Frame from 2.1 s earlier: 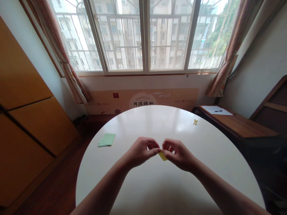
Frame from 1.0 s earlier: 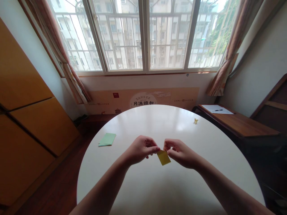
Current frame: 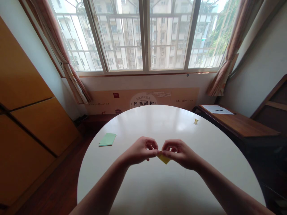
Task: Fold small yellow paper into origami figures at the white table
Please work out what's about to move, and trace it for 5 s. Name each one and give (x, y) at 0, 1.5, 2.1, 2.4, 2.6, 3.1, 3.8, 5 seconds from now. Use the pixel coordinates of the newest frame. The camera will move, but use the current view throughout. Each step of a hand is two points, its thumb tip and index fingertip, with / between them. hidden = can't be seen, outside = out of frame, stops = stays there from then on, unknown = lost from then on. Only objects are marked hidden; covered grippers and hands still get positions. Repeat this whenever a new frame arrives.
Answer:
small yellow origami paper: (164, 158) (164, 140) (158, 144) (157, 146) (157, 147) (156, 147) stops
left hand: (160, 154)/(157, 154) (160, 142)/(159, 147) (157, 141)/(157, 145) (158, 141)/(158, 146) stops
right hand: (161, 153)/(163, 157) (164, 141)/(167, 141) (162, 145)/(163, 143) (163, 148)/(162, 148) (163, 148)/(162, 150) (164, 151)/(159, 153) (161, 147)/(159, 144) (160, 149)/(159, 147)

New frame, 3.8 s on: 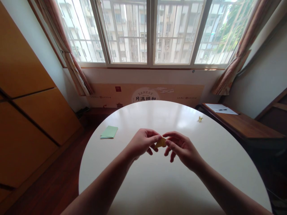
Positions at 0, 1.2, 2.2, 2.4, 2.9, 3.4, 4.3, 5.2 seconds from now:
small yellow origami paper: (161, 143) (161, 144) (161, 145) (161, 146) (163, 150) (162, 148) (160, 141) (164, 138)
left hand: (163, 138)/(162, 142) (163, 139)/(163, 143) (163, 139)/(163, 144) (163, 140)/(163, 145) (164, 144)/(165, 148) (163, 142)/(163, 146) (161, 136)/(161, 140) (161, 136)/(162, 140)
right hand: (166, 142)/(163, 139) (164, 144)/(162, 143) (163, 142)/(164, 142) (163, 142)/(165, 145) (164, 145)/(167, 148) (167, 148)/(168, 149) (165, 140)/(163, 144) (164, 144)/(164, 133)

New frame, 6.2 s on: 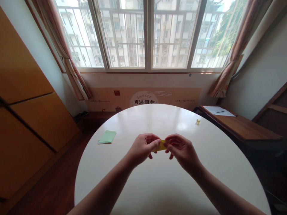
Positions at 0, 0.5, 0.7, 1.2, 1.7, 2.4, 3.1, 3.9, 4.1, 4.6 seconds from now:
small yellow origami paper: (161, 145) (161, 146) (159, 154) (165, 165) (167, 162) stops
left hand: (161, 142)/(161, 144) (160, 144)/(159, 147) (159, 151)/(159, 154) (157, 162)/(162, 166) (163, 163)/(166, 164) stops
right hand: (164, 144)/(166, 142) (162, 146)/(165, 144) (161, 149)/(163, 148) (169, 161)/(168, 161) (170, 159)/(171, 161) (171, 167)/(167, 169) (171, 168)/(167, 171) (171, 167)/(168, 171) (172, 166)/(169, 170) (173, 165)/(167, 167)

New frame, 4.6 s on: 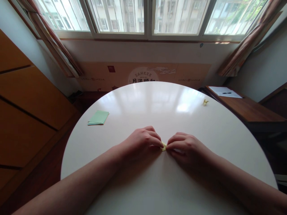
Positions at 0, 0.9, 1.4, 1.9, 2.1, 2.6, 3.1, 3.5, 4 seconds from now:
left hand: (161, 147)/(165, 151) (160, 149)/(165, 152) (159, 148)/(163, 152) (159, 148)/(164, 152) (159, 148)/(164, 152) (160, 149)/(164, 152) (161, 149)/(163, 152) (159, 147)/(163, 145) (158, 148)/(163, 143)
right hand: (171, 150)/(165, 152) (171, 150)/(166, 154) (174, 151)/(172, 157) (173, 152)/(168, 154) (172, 151)/(168, 154) (170, 149)/(164, 152) (170, 148)/(161, 148) (170, 146)/(162, 141) (171, 146)/(163, 145)

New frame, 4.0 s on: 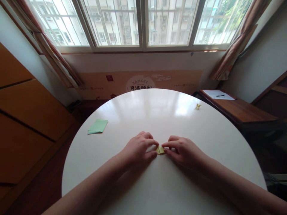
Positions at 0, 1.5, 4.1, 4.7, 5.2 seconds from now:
small yellow origami paper: (160, 150) (157, 128) (160, 142) (161, 142) (159, 145)
left hand: (155, 153)/(159, 148) (156, 132)/(158, 137) (156, 142)/(155, 145) (157, 143)/(156, 147) (155, 144)/(154, 149)
right hand: (167, 151)/(159, 150) (168, 132)/(166, 137) unknown

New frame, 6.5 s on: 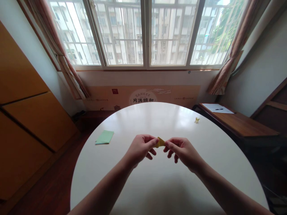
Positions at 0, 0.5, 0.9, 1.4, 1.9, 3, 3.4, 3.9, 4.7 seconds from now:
small yellow origami paper: (161, 143) (162, 144) (163, 144) (164, 148) (166, 154) (165, 146) (164, 140) (164, 144) (166, 138)
left hand: (160, 141)/(160, 144) (161, 144)/(161, 149) (161, 144)/(162, 144) (162, 146)/(163, 150) (164, 151)/(164, 155) (167, 147)/(162, 146) (164, 141)/(160, 136) (162, 142)/(163, 140) (163, 141)/(161, 133)
right hand: (164, 142)/(162, 148) (164, 142)/(162, 147) (165, 144)/(164, 145) (165, 145)/(164, 147) (164, 151)/(166, 153) (166, 142)/(166, 143) (165, 144)/(165, 137) (166, 143)/(166, 138) (167, 142)/(167, 132)

